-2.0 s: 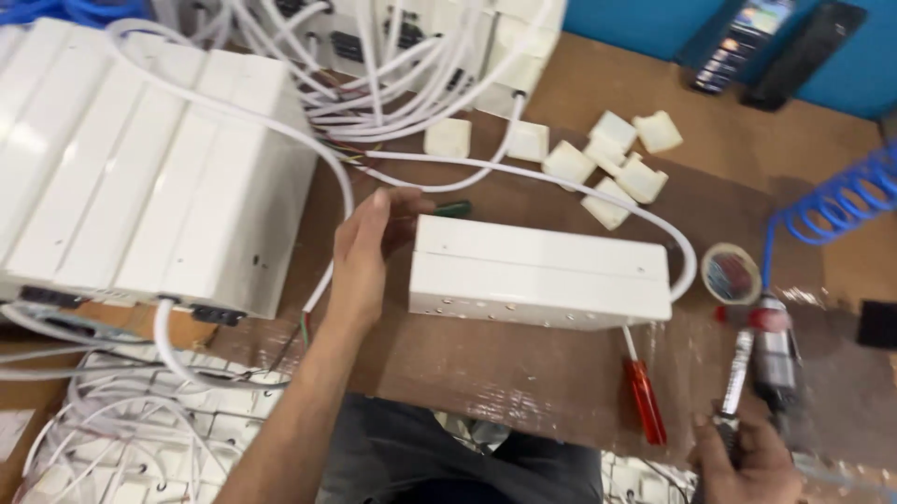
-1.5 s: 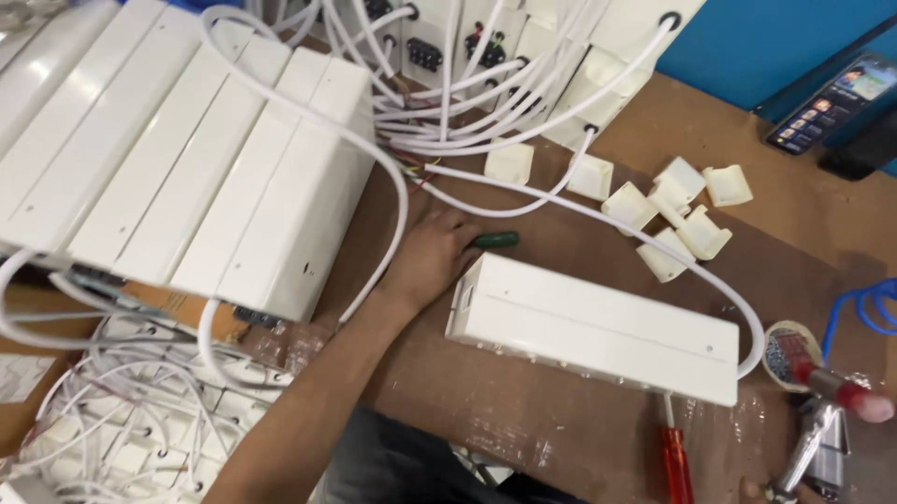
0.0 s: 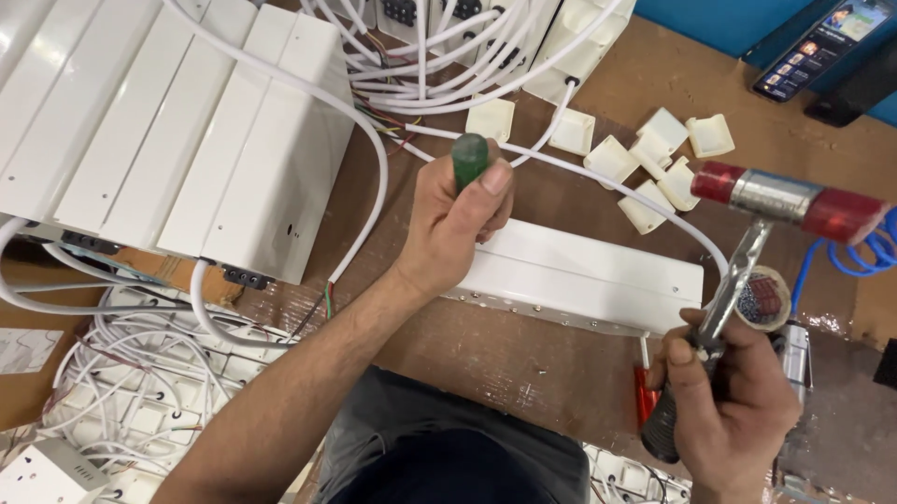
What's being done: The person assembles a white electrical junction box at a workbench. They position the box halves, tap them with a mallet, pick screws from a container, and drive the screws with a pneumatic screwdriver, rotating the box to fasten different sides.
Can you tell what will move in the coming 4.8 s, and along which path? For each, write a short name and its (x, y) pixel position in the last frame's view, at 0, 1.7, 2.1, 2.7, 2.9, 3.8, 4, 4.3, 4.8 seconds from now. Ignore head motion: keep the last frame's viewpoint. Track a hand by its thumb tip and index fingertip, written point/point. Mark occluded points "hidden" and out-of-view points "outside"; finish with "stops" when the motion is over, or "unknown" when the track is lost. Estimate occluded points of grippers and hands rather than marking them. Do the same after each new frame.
white junction box with cable: (577, 280) (577, 280) (577, 280) (577, 280) (577, 280) (562, 317) (566, 305) (585, 300) (584, 284)
red-tipped mallet: (726, 301) (704, 29) (836, 170) (735, 444) (725, 442) stops
green-handled screwdriver: (471, 171) (512, 174) (483, 189) (366, 169) (371, 166) (406, 259) stops
left hand: (502, 175)/(491, 211) (535, 218)/(516, 229) (513, 215)/(512, 218) (378, 137)/(388, 163) (386, 199)/(380, 177) (434, 260)/(476, 249) (441, 240)/(480, 226) (465, 225)/(505, 223) (474, 217)/(513, 221)
right hand: (674, 351)/(690, 323) (744, 85)/(731, 48) (739, 246)/(734, 243) (728, 448)/(757, 456) (684, 386)/(743, 370) (477, 333)/(525, 253) (481, 331)/(530, 244) (482, 311)/(533, 230) (483, 304)/(538, 224)

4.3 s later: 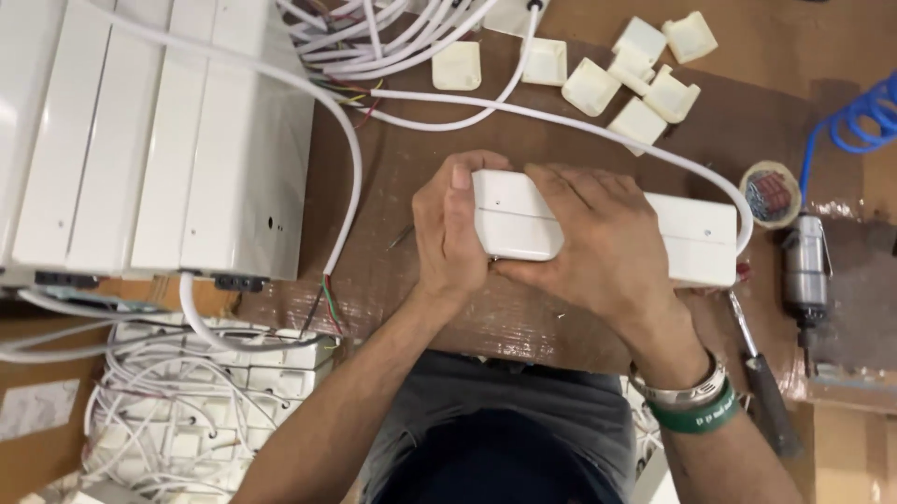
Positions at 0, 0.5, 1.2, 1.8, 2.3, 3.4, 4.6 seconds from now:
white junction box with cable: (603, 230) (598, 213) (630, 222) (602, 226) (609, 223) (586, 222) (586, 222)
silver pneumatic screwdriver: (806, 273) (806, 273) (806, 273) (806, 273) (806, 273) (806, 273) (854, 369)
small metal screw: hidden hidden hidden hidden hidden (558, 329) (539, 335)
left hand: (460, 177)/(502, 167) (467, 167)/(509, 162) (487, 180)/(515, 161) (469, 163)/(514, 164) (490, 161)/(520, 160) (551, 343)/(559, 324) (530, 344)/(543, 327)
right hand: (496, 265)/(532, 168) (494, 258)/(536, 161) (508, 252)/(553, 165) (781, 173)/(687, 160) (672, 318)/(708, 308) (561, 340)/(550, 329) (861, 364)/(876, 310)

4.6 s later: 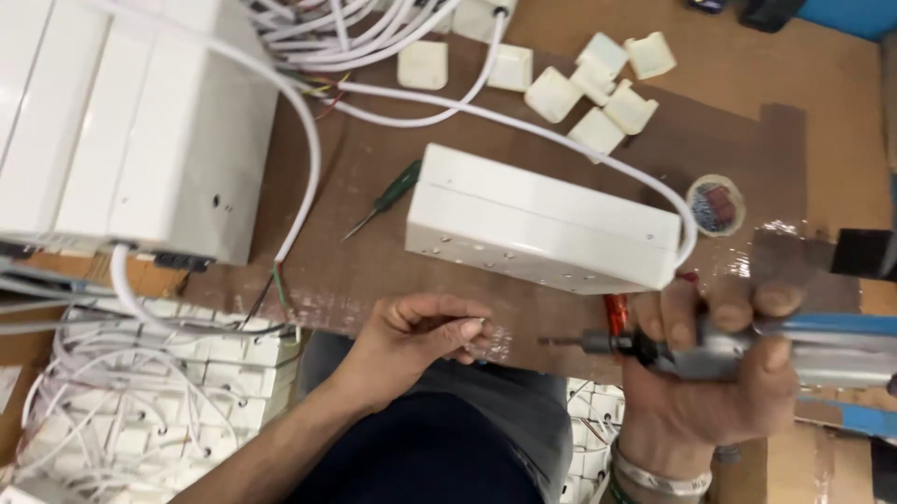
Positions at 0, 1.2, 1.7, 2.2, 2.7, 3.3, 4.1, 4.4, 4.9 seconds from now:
silver pneumatic screwdriver: (757, 353) (502, 255) hidden outside outside outside outside outside (574, 40)
small metal screw: (482, 323) (475, 313) (426, 212) (429, 161) hidden hidden hidden hidden hidden
left hand: (472, 331)/(487, 316) (461, 324)/(473, 308) (454, 228)/(454, 165) (432, 171)/(425, 111) (511, 241)/(468, 149) (513, 242)/(477, 145) (516, 242)/(475, 153) (517, 241)/(473, 157) (514, 242)/(484, 131)
right hand: (765, 350)/(779, 297) (606, 271)/(605, 251) (584, 110)/(581, 69) (516, 6)/outside (461, 53)/(461, 13) (467, 70)/(476, 29) (467, 78)/(489, 49) (462, 86)/(485, 57) (453, 85)/(469, 59)

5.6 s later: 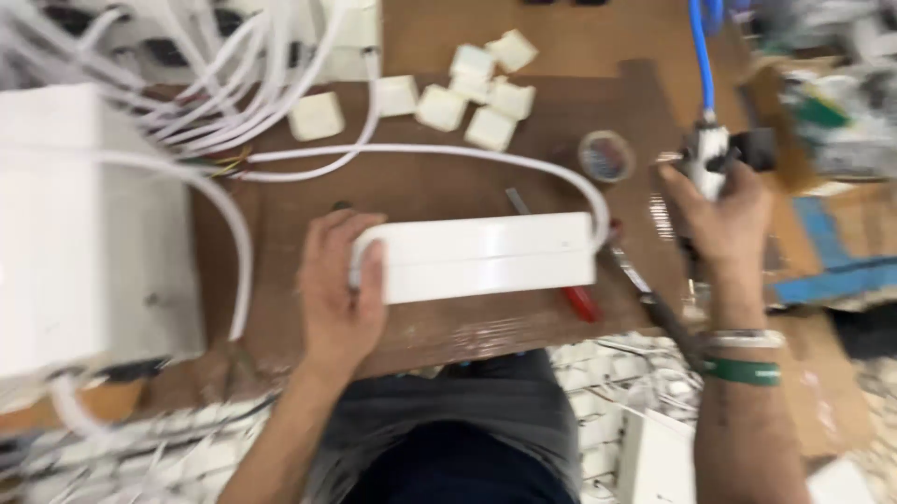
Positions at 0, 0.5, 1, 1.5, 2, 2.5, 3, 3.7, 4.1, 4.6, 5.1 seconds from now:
white junction box with cable: (476, 258) (463, 257) (457, 251) (445, 286) (447, 244) (451, 236) (435, 226) stops
green-handled screwdriver: (341, 209) (341, 209) (341, 209) (341, 209) (341, 209) (293, 243) hidden hidden hidden hidden hidden
silver pneumatic screwdriver: (709, 168) (673, 234) stops
left hand: (379, 251)/(379, 221) (353, 247)/(340, 219) (308, 222)/(326, 247) (395, 313)/(339, 251) (351, 306)/(326, 219) (306, 258)/(287, 237) (333, 202)/(304, 169) stops
right hand: (675, 181)/(702, 181) (633, 227)/(649, 210) (566, 247)/(542, 248) (539, 277)/(550, 222) (505, 285)/(535, 182) (499, 280)/(539, 182) (485, 266)/(528, 171) (485, 266)/(528, 173) (485, 268)/(529, 174) (487, 270)/(531, 177) (495, 264)/(533, 169)

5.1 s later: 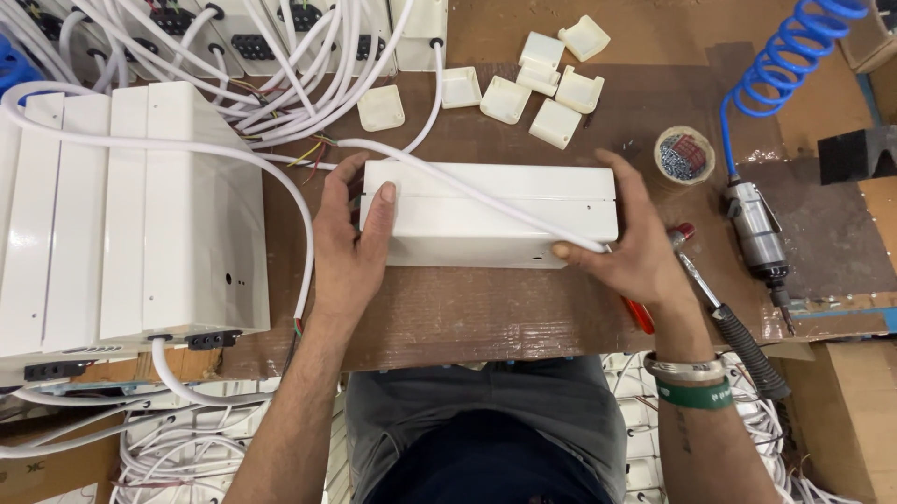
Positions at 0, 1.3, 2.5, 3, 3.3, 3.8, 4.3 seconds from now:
white junction box with cable: (489, 213) (506, 215) (467, 212) (456, 215) (453, 210) stops
red-tipped mallet: (718, 305) (718, 305) (466, 58) (260, 91) (264, 95) (312, 98) (323, 124)
left hand: (389, 187)/(365, 154) (398, 179)/(407, 169) (532, 246)/(470, 178) (520, 244)/(467, 197) (517, 240)/(463, 193) (514, 233)/(464, 180) (518, 230)/(460, 176)
right hand: (549, 255)/(597, 156) (664, 168)/(605, 159) (535, 90)/(500, 16) (357, 86)/(315, 79) (363, 74)/(322, 73) (390, 60)/(349, 67) (403, 87)/(377, 88)

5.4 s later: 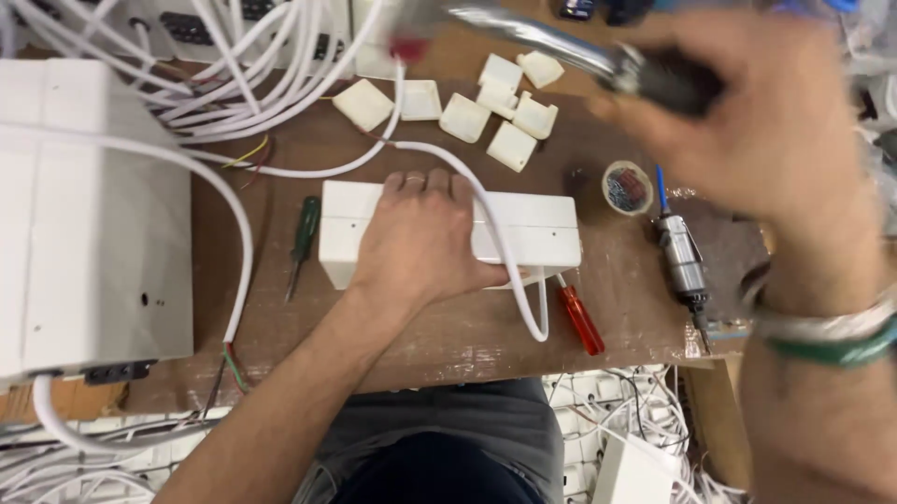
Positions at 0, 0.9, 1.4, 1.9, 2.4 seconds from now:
white junction box with cable: (448, 232) (421, 230) stops
red-tipped mallet: (575, 53) (604, 286) stops
left hand: (527, 267)/(442, 198) (505, 263)/(424, 199) stops
right hand: (597, 106)/(622, 64) (646, 236)/(649, 220) (630, 195)/(626, 188) (658, 260)/(661, 255) (647, 293)/(644, 279)

